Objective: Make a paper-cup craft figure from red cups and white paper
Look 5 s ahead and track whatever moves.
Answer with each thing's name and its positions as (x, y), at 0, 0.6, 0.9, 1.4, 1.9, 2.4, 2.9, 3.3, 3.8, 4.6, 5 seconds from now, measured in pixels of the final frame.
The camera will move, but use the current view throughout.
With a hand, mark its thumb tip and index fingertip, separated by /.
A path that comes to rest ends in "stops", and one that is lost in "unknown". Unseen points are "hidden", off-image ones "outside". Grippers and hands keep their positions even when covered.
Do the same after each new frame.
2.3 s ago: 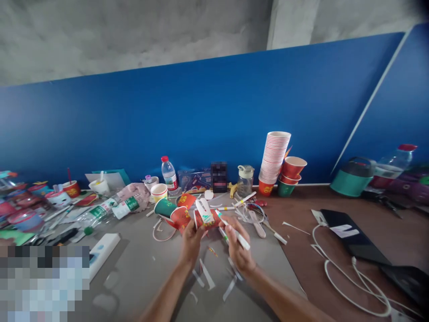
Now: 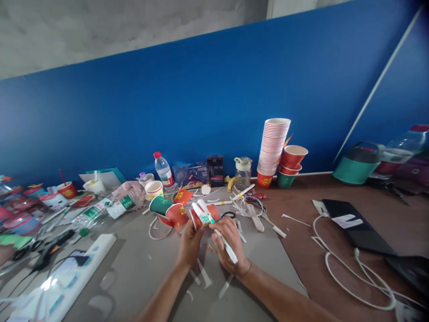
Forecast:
white marker with teal tip: (226, 245) (229, 242) (232, 241) (235, 239) (235, 237) (234, 233) (232, 238) (233, 240) (233, 239) (235, 239) (234, 236)
right hand: (215, 234)/(208, 228) (219, 231)/(211, 227) (221, 229)/(213, 225) (223, 227)/(215, 225) (224, 224)/(216, 222) (225, 225)/(217, 218) (221, 228)/(212, 221) (221, 229)/(212, 223) (221, 228)/(212, 223) (223, 228)/(213, 224) (223, 226)/(215, 225)

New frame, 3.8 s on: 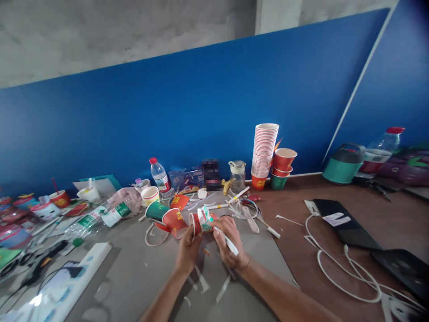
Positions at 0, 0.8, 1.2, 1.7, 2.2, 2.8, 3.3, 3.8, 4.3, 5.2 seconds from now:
right hand: (217, 231)/(208, 227) (218, 230)/(209, 228) (218, 229)/(211, 228) (216, 229)/(211, 232) (214, 231)/(209, 234) (214, 232)/(210, 237) (211, 240)/(203, 235) (212, 238)/(205, 233) (212, 237)/(206, 235) (212, 237)/(205, 229)

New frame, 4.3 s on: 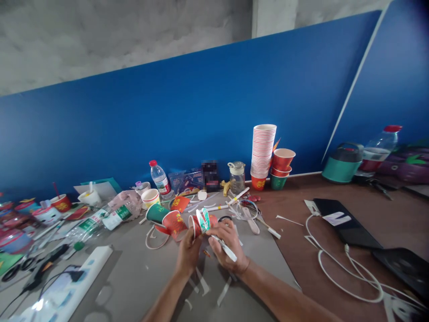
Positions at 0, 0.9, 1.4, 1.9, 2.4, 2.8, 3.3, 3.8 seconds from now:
red paper cup with short white paper strips: (203, 223) (204, 222) (204, 222) (204, 222) (202, 222) (204, 226) (219, 210) (217, 213)
white marker with teal tip: (225, 248) (223, 247) (226, 247) (222, 249) (226, 230) (227, 227) (235, 219) (230, 219)
left hand: (204, 234)/(205, 233) (205, 235)/(205, 231) (205, 236)/(207, 231) (205, 235)/(206, 232) (201, 231)/(201, 223) (199, 232)/(201, 223) (155, 220)/(155, 214) (165, 218)/(168, 217)
right hand: (212, 238)/(206, 237) (213, 239)/(205, 230) (212, 237)/(205, 228) (211, 241)/(204, 230) (218, 225)/(217, 210) (217, 227)/(219, 211) (228, 213)/(233, 202) (225, 214)/(227, 204)

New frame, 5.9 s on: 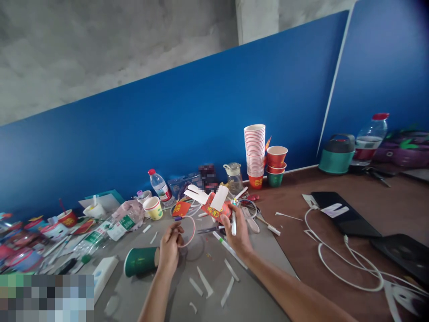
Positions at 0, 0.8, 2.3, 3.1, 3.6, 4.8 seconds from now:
white marker with teal tip: (234, 221) (233, 223) (228, 226) (228, 225) (228, 225) (225, 236)
red paper cup with white paper ears and strips: (217, 205) (216, 206) (210, 211) (209, 210) (209, 209) hidden
green paper cup: (141, 261) (146, 301) (189, 219) (191, 219) hidden (194, 212)
left hand: (181, 228)/(181, 221) (159, 302)/(151, 263) (193, 221)/(192, 214) (192, 224)/(190, 219) (193, 226)/(194, 215) unknown
right hand: (224, 216)/(229, 205) (223, 218)/(226, 207) (219, 222)/(221, 209) (219, 221)/(221, 208) (218, 221)/(220, 207) (218, 233)/(211, 223)

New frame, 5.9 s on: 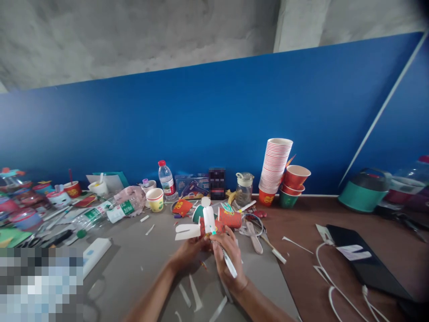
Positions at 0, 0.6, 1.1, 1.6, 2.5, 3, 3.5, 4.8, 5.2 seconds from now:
white marker with teal tip: (226, 257) (226, 258) (225, 259) (224, 256) (227, 253) (230, 253) (231, 250) (232, 248) (235, 246)
right hand: (215, 243)/(207, 238) (215, 244)/(207, 240) (215, 245)/(207, 237) (216, 244)/(212, 237) (219, 243)/(215, 238) (220, 241)/(214, 242) (222, 238)/(217, 240) (224, 237)/(219, 241) (226, 234)/(221, 240)

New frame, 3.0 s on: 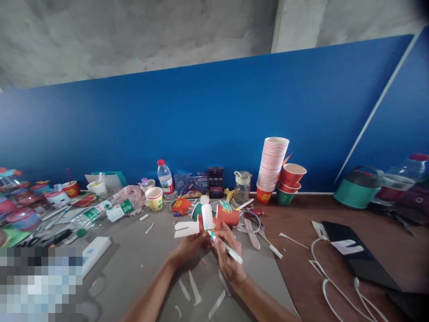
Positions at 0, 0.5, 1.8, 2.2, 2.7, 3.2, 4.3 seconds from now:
right hand: (219, 237)/(213, 238) (221, 235)/(216, 237) (222, 234)/(217, 237) (224, 231)/(220, 237) (221, 232)/(216, 229) (222, 233)/(217, 233) (221, 232)/(218, 228)

